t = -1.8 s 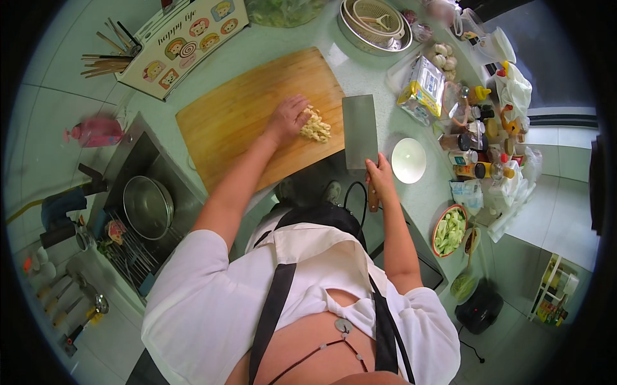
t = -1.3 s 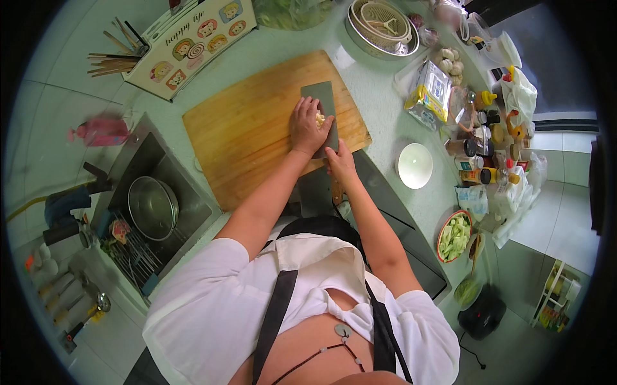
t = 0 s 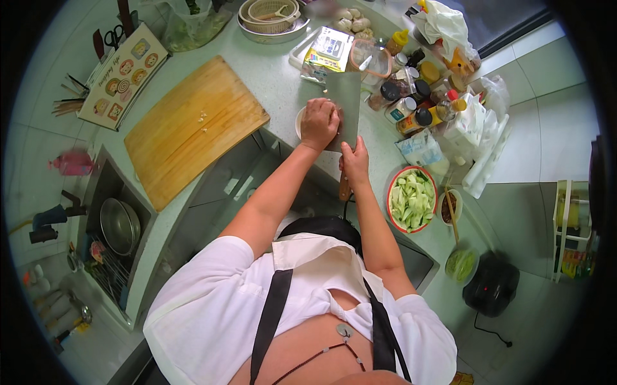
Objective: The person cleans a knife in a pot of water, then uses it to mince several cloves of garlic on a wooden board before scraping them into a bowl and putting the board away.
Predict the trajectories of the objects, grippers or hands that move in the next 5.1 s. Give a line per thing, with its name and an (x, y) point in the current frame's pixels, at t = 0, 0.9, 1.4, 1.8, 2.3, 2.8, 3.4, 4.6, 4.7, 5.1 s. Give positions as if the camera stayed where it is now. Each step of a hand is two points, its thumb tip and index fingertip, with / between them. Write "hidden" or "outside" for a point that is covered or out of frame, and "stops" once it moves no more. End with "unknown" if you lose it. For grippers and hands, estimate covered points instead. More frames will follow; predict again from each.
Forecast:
cleaver with wooden handle: (345, 120) (341, 112) (351, 120) (349, 117) (312, 98) (256, 118) (226, 137) (367, 143) (367, 144) (368, 139)
left hand: (335, 112)/(332, 108) (343, 113)/(336, 104) (325, 104)/(322, 96) (333, 105)/(333, 96) (261, 92)/(264, 90) (186, 118)/(188, 115) (211, 114)/(200, 105) (330, 107)/(332, 104) (328, 107)/(329, 106) (297, 93)/(310, 91)
right hand: (342, 142)/(344, 141) (346, 138)/(347, 139) (358, 144)/(357, 146) (357, 137)/(356, 141) (322, 119)/(321, 120) (263, 132)/(266, 129) (236, 149)/(237, 142) (372, 166)/(373, 162) (372, 166)/(373, 162) (372, 161)/(373, 158)

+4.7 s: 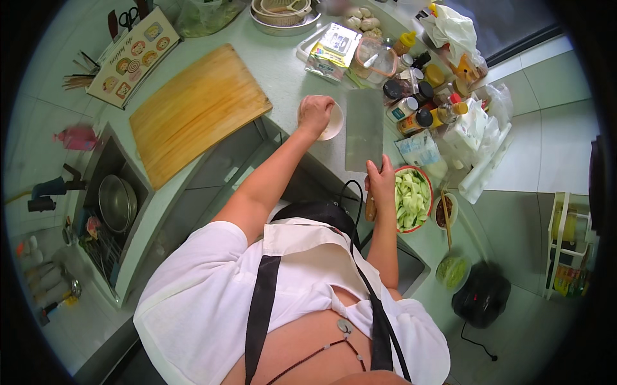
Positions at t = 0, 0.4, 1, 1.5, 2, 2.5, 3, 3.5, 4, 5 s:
cleaver with wooden handle: (365, 139) (367, 133) (368, 138) (375, 142) (376, 142) (379, 141) (369, 140) (325, 123) (164, 160) (128, 183)
left hand: (331, 101)/(332, 99) (301, 84)/(315, 84) (315, 81)/(320, 82) (337, 99)/(335, 92) (326, 89)/(332, 93) (301, 74)/(324, 78) (314, 70)/(310, 89) (226, 97)/(239, 110) (138, 235)/(147, 238) (118, 213)/(117, 212)
right hand: (369, 161)/(371, 157) (369, 156)/(370, 153) (373, 163)/(375, 159) (379, 167)/(381, 163) (380, 168)/(383, 164) (382, 168)/(384, 162) (373, 168)/(375, 164) (332, 152)/(336, 151) (177, 166)/(180, 164) (133, 180)/(137, 184)

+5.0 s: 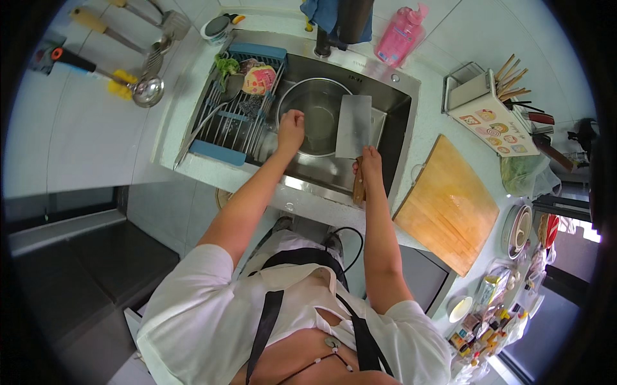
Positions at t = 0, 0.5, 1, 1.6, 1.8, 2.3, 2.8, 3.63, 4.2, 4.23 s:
cleaver with wooden handle: (355, 136) (367, 137) (363, 136) (356, 133) (347, 142) (356, 145) (350, 142) (354, 138) (355, 130) (354, 129)
left hand: (301, 119)/(300, 116) (324, 128)/(324, 123) (312, 123)/(320, 117) (298, 124)/(301, 105) (299, 122)/(301, 113) (310, 115)/(312, 120) (364, 132)/(368, 116) (347, 107)/(356, 118) (332, 103)/(341, 110) (330, 103)/(339, 110)
right hand: (365, 146)/(361, 153) (374, 153)/(370, 159) (371, 152)/(367, 159) (365, 149)/(362, 154) (360, 152)/(359, 157) (369, 158)/(364, 160) (361, 159)/(363, 152) (366, 158)/(362, 154) (360, 171)/(361, 154) (359, 171)/(361, 154)

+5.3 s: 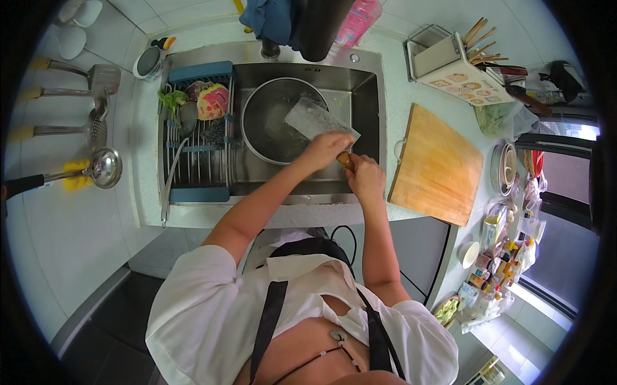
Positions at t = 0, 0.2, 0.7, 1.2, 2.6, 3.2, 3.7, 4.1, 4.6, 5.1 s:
cleaver with wooden handle: (325, 129) (327, 130) (349, 137) (360, 134) (547, 127) (537, 99) (516, 78) (504, 77) stops
wooden cutting board: (439, 166) (439, 166) (439, 166) (439, 166) (439, 166) (439, 166) (439, 166) (439, 166) (428, 164) (423, 162)
left hand: (342, 137)/(349, 134) (334, 147)/(341, 132) (287, 111)/(286, 111) (313, 122)/(317, 121) (398, 110)/(399, 107) (394, 120)/(395, 119) (381, 133)/(382, 131) (363, 146)/(364, 143) (383, 157)/(379, 156) (368, 145)/(353, 139)
right hand: (348, 171)/(353, 159) (350, 172)/(355, 162) (374, 184)/(380, 168) (428, 169)/(438, 163) (550, 124)/(553, 125) (546, 91)/(550, 92) (512, 68)/(513, 69) (497, 82)/(498, 74) (468, 175)/(469, 175) (465, 171)/(461, 171)

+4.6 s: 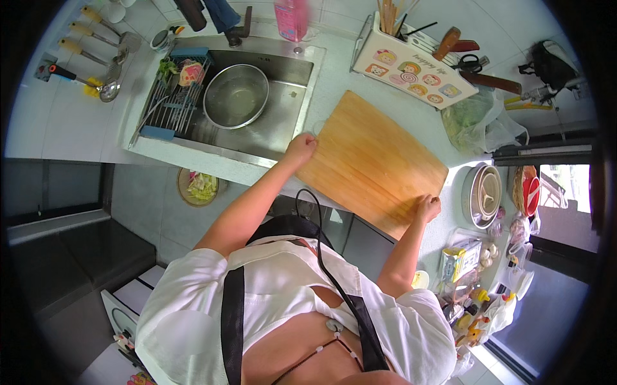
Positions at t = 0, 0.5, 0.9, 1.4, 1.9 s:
wooden cutting board: (372, 164) (367, 162) (331, 141) (237, 99) (219, 88)
left hand: (316, 142)/(315, 143) (305, 130)/(295, 124) (268, 102)/(266, 106) (181, 92)/(185, 95) (166, 103)/(171, 105)
right hand: (432, 194)/(436, 197) (430, 190)/(428, 192) (406, 167)/(406, 169) (327, 99)/(334, 102) (301, 71)/(304, 74)

